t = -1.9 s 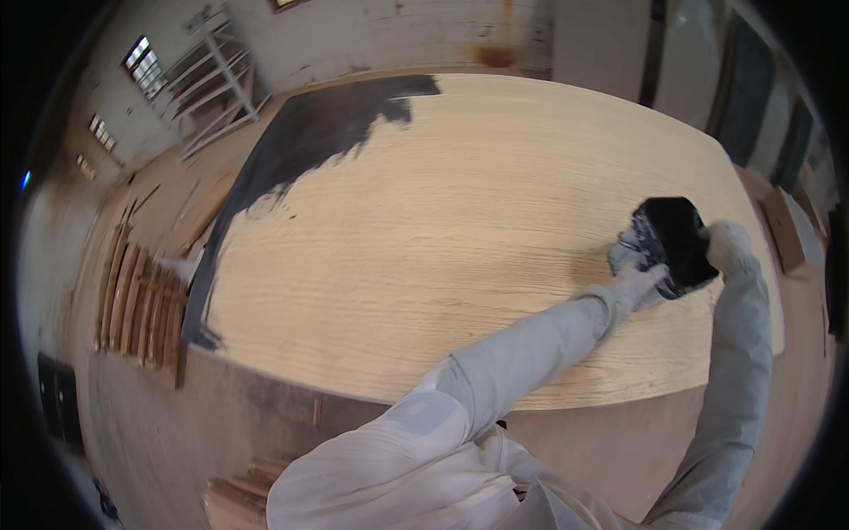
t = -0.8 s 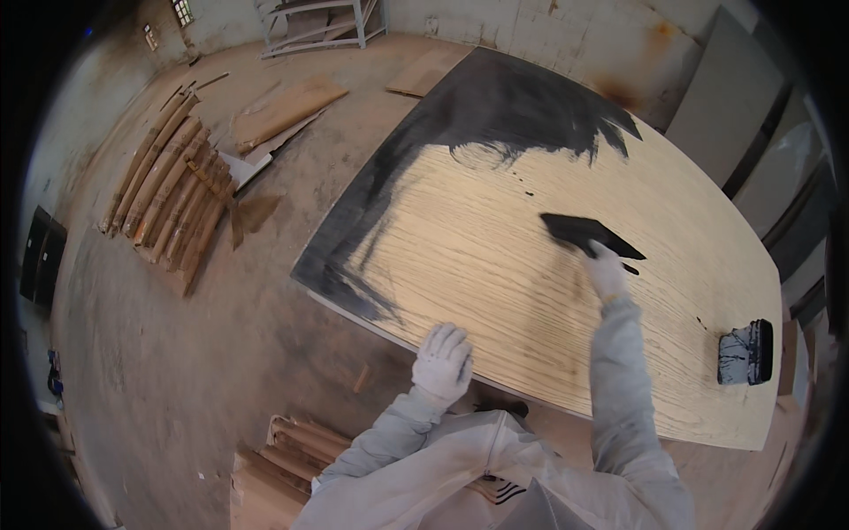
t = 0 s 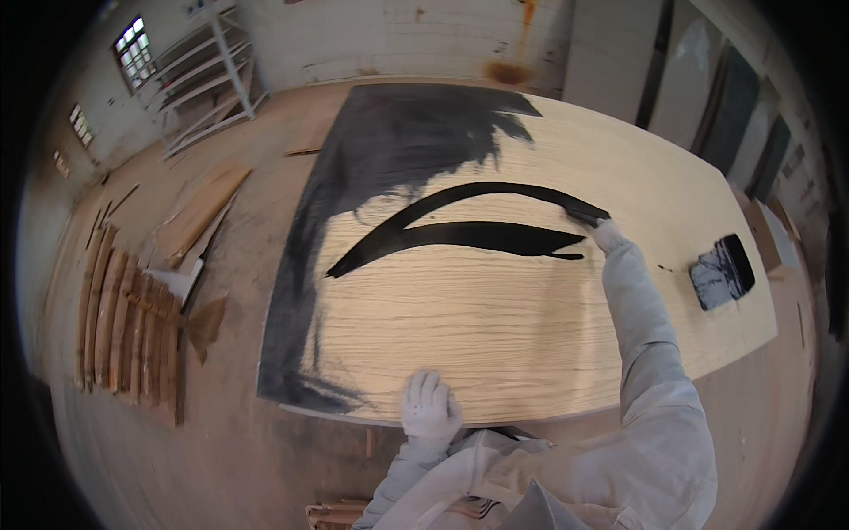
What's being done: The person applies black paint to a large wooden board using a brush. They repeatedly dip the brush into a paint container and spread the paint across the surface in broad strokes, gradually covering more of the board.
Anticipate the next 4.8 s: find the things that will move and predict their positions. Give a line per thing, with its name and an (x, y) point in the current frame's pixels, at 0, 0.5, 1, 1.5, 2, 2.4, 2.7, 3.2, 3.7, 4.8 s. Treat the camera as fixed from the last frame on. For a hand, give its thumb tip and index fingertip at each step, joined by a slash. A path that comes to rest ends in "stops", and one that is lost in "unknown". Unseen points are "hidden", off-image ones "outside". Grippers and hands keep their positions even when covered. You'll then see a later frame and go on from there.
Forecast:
wide black paint brush: (582, 216) (556, 214) (572, 196) (658, 218) (473, 177) (368, 248) (393, 233) (407, 297) (393, 337) (445, 277)
left hand: (457, 392)/(453, 383) (447, 392)/(447, 384) (444, 388)/(445, 381) (437, 397)/(438, 390) (448, 388)/(448, 380) (461, 387)/(457, 378) (467, 390)/(463, 380) (482, 396)/(475, 386) (493, 409)/(488, 393) (485, 428)/(489, 406)
right hand: (602, 225)/(607, 224) (568, 241)/(566, 235) (580, 217)/(577, 220) (652, 228)/(653, 233) (480, 206)/(480, 209) (397, 243)/(394, 234) (427, 232)/(413, 218) (451, 294)/(431, 281) (442, 332)/(420, 319) (490, 281)/(475, 271)

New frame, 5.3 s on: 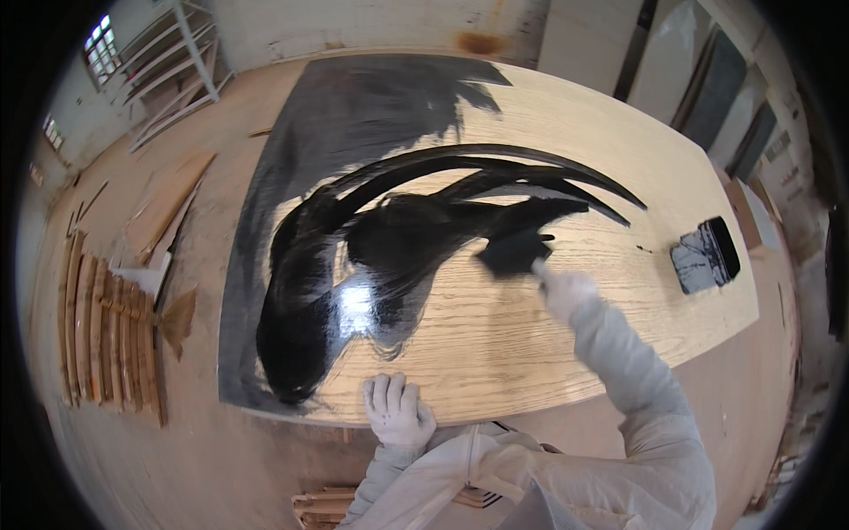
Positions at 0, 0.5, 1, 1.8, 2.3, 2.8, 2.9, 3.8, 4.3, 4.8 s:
wide black paint brush: (515, 254) (453, 288) (504, 238) (610, 221) (628, 213) (605, 227) (595, 256) (584, 235) (583, 238) (548, 184)
left hand: (416, 402)/(416, 389) (417, 404)/(420, 389) (414, 403)/(415, 391) (407, 408)/(399, 399) (406, 406)/(400, 395) (411, 403)/(403, 396) (411, 401)/(403, 394) (409, 404)/(406, 393) stops
right hand: (552, 289)/(547, 268) (494, 317)/(489, 295) (542, 259)/(535, 244) (624, 237)/(621, 233) (635, 225)/(633, 218) (621, 256)/(620, 244) (620, 270)/(617, 256) (606, 265)/(603, 248) (607, 261)/(606, 251) (575, 204)/(568, 192)

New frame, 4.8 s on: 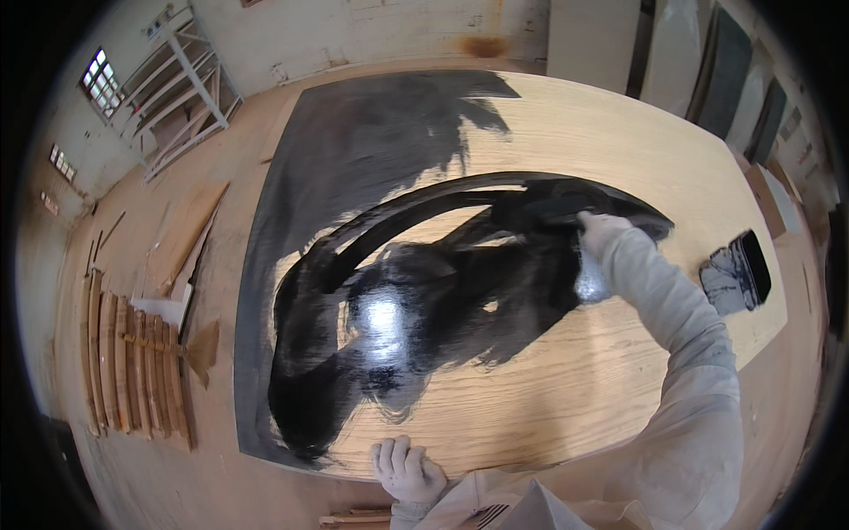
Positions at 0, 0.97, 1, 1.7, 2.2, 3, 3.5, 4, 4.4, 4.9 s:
wide black paint brush: (560, 211) (486, 164) (463, 170) (430, 176) (464, 167) (506, 207) (401, 259) (469, 251) (478, 261) (343, 224)
left hand: (421, 458)/(421, 450) (428, 456)/(425, 446) (429, 454)/(426, 445) (426, 457)/(423, 447) (432, 454)/(428, 444) (427, 453)/(424, 443) (428, 455)/(424, 446) (438, 459)/(434, 447) (443, 458)/(438, 448) (449, 462)/(441, 448)
right hand: (590, 233)/(583, 217) (487, 186)/(482, 178) (490, 179)/(486, 171) (462, 189)/(462, 188) (464, 189)/(462, 185) (539, 226)/(530, 205) (445, 271)/(441, 253) (507, 267)/(501, 250) (514, 283)/(509, 255) (371, 234)/(366, 213)

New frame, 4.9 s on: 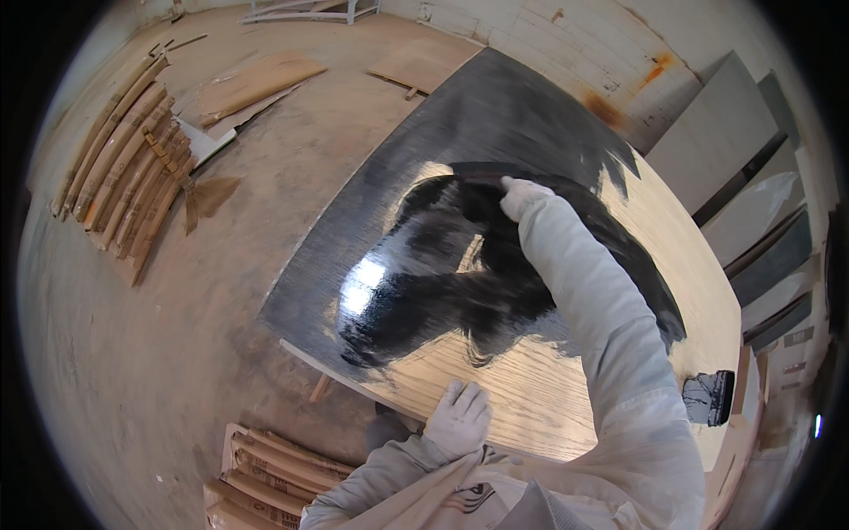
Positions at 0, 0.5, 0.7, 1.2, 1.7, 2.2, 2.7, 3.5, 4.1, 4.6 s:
wide black paint brush: (484, 174) (444, 176) (444, 167) (413, 233) (439, 229) (460, 276) (414, 248) (461, 283) (385, 298) (351, 318)
left hand: (486, 423)/(485, 407) (482, 427)/(482, 409) (487, 427)/(488, 409) (483, 428)/(486, 408) (479, 426)/(484, 410) (481, 427)/(485, 410) (480, 424)/(485, 408) (493, 434)/(490, 421) (477, 459)/(482, 454) (402, 481)/(401, 478)
right hand: (508, 197)/(506, 178) (477, 198)/(472, 182) (472, 187)/(470, 171) (462, 248)/(445, 226) (490, 248)/(470, 227) (510, 309)/(490, 283) (473, 263)/(447, 240) (508, 308)/(489, 277) (435, 275)/(404, 276) (393, 268)/(358, 283)

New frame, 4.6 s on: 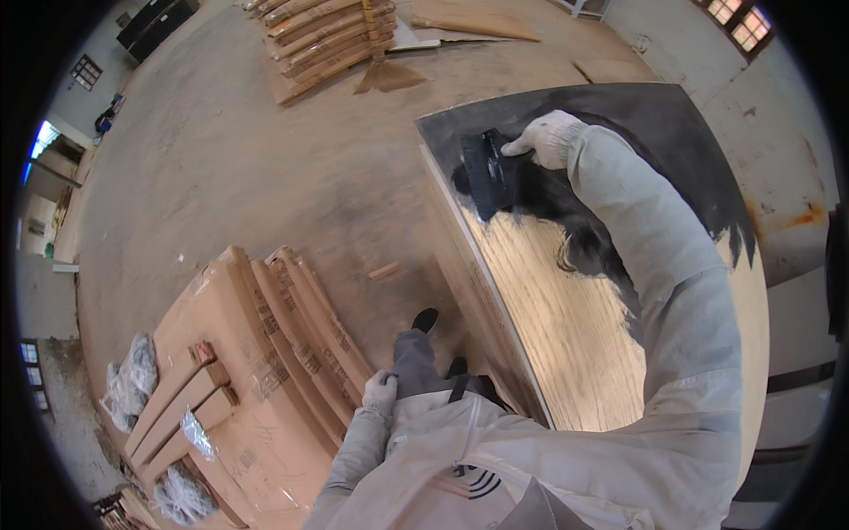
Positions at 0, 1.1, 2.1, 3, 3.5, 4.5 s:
wide black paint brush: (488, 170) (501, 226) (548, 325) (568, 372) (533, 239) (509, 239)
left hand: (393, 374)/(395, 372) (383, 410)/(386, 408) (394, 408)/(397, 406) (384, 404)/(388, 403) (382, 379)/(385, 378) (468, 271)/(485, 234)
right hand: (545, 152)/(511, 149) (554, 202)/(518, 198) (594, 304)/(570, 304) (603, 365)/(588, 359) (570, 228)/(552, 213) (483, 253)/(480, 238)

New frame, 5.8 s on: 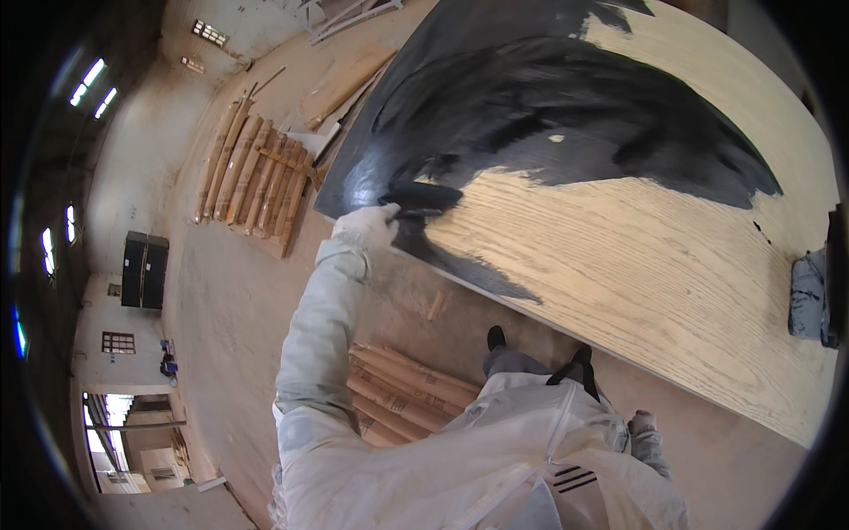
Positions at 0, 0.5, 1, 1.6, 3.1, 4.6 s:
wide black paint brush: (421, 200) (431, 207) (456, 235) (499, 170) (704, 183) (754, 208)
left hand: (396, 222)/(395, 208) (397, 221)/(401, 204) (409, 250)/(416, 235) (469, 188)/(468, 172) (680, 181)/(680, 166) (749, 185)/(741, 176)
right hand: (634, 415)/(633, 408) (632, 407)/(627, 407) (626, 399)/(628, 397) (627, 399)/(627, 400) (622, 423)/(624, 414) (599, 439)/(604, 429)

